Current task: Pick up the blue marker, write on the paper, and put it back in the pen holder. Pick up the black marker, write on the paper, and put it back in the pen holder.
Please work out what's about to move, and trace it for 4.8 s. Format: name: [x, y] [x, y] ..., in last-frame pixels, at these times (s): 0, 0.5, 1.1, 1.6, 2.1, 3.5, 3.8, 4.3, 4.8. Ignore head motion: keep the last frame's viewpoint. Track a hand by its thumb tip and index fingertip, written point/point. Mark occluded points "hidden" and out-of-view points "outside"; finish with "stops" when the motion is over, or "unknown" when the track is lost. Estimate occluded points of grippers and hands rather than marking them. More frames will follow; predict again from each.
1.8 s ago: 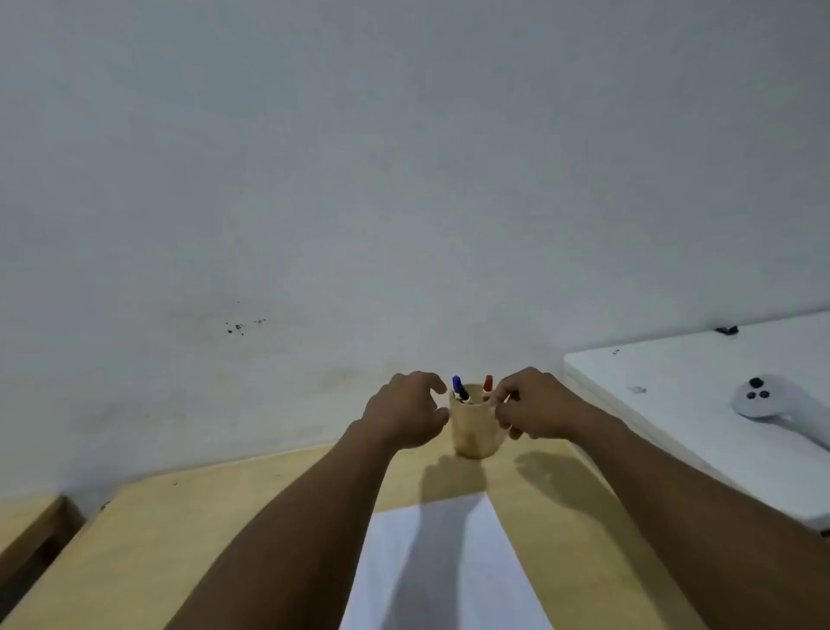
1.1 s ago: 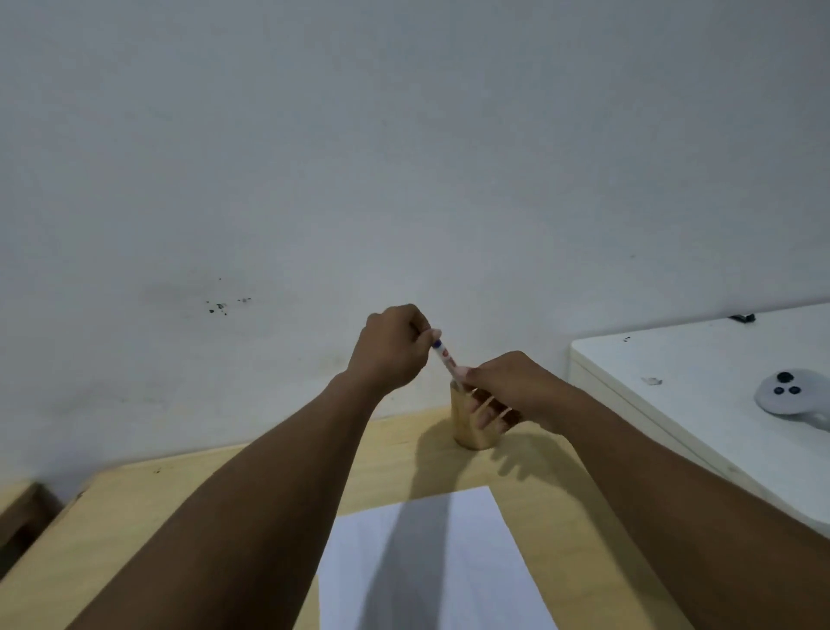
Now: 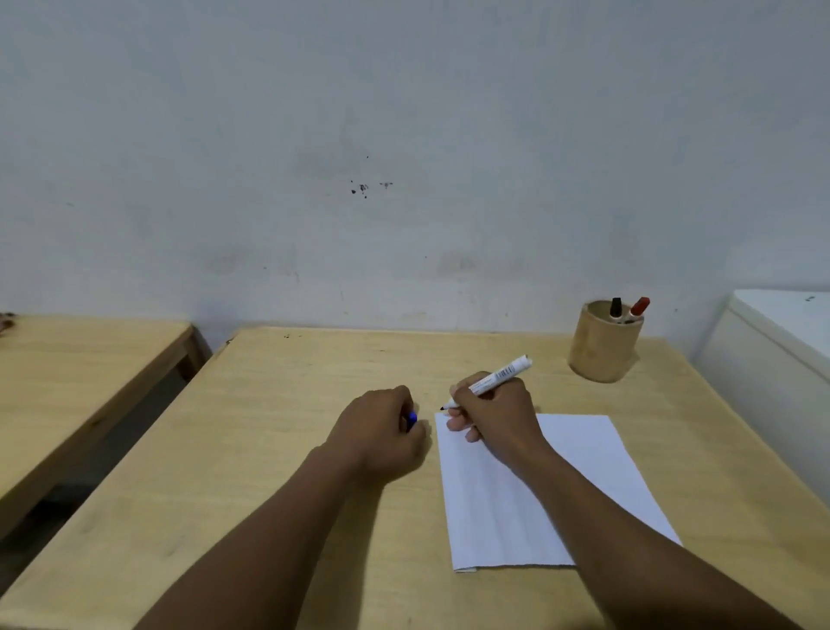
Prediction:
blue marker: [488, 383] [480, 396] [537, 361] [593, 299] [600, 292] hidden [606, 317] stops
black marker: [615, 314] [615, 314] [615, 314] hidden hidden [634, 280] [557, 278] [512, 358] [487, 386]
blue marker cap: [411, 417] [412, 422] [406, 407] [506, 294] [547, 277] hidden [609, 307] stops
black marker cap: [616, 307] [616, 307] [616, 307] hidden hidden [625, 255] [534, 265] [474, 351] [429, 414]
left hand: [426, 420]/[408, 423] [453, 447]/[417, 411] [418, 413]/[409, 419] [502, 286]/[508, 299] [543, 268]/[546, 281] [632, 237]/[617, 249] [538, 244]/[528, 261] [429, 409]/[436, 418] [444, 434]/[428, 421]
right hand: [458, 393]/[454, 399] [448, 409]/[451, 409] [497, 355]/[499, 361] [561, 292]/[553, 298] [571, 270]/[563, 281] [631, 258]/[601, 314] [554, 264]/[542, 284] [472, 363]/[485, 373] [445, 394]/[460, 403]

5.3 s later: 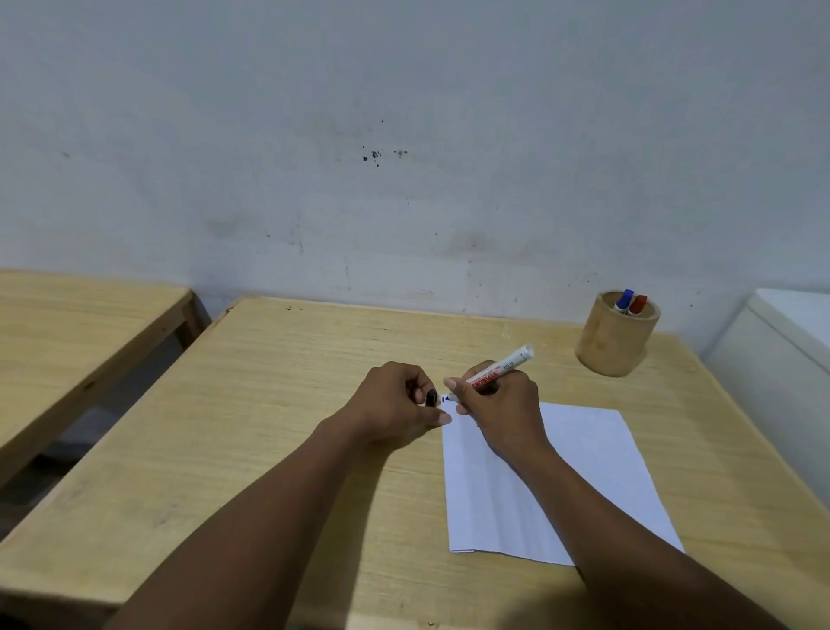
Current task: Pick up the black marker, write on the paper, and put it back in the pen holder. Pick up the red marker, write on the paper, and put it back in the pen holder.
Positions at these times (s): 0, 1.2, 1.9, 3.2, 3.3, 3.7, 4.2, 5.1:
black marker: [490, 373] [626, 282] [616, 286] [641, 307] [641, 307] [641, 307] [641, 307] hidden
red marker: [635, 309] [635, 309] [635, 309] [610, 264] [577, 261] [524, 337] [499, 381] [609, 288]
black marker cap: [431, 397] [565, 278] hidden [645, 300] [645, 300] [645, 300] [645, 300] hidden
red marker cap: [638, 304] [638, 304] [638, 304] [530, 242] [519, 236] [415, 377] [420, 405] [502, 289]
left hand: [449, 419]/[431, 403] [559, 281]/[563, 284] [615, 266]/[611, 264] [593, 215]/[577, 237] [527, 215]/[523, 244] [424, 387]/[416, 395] [456, 430]/[423, 406] [504, 283]/[506, 297]
right hand: [447, 381]/[461, 392] [592, 266]/[583, 283] [685, 286]/[677, 308] [607, 233]/[580, 252] [565, 241]/[554, 257] [484, 344]/[493, 350] [461, 389]/[468, 394] [560, 276]/[561, 286]

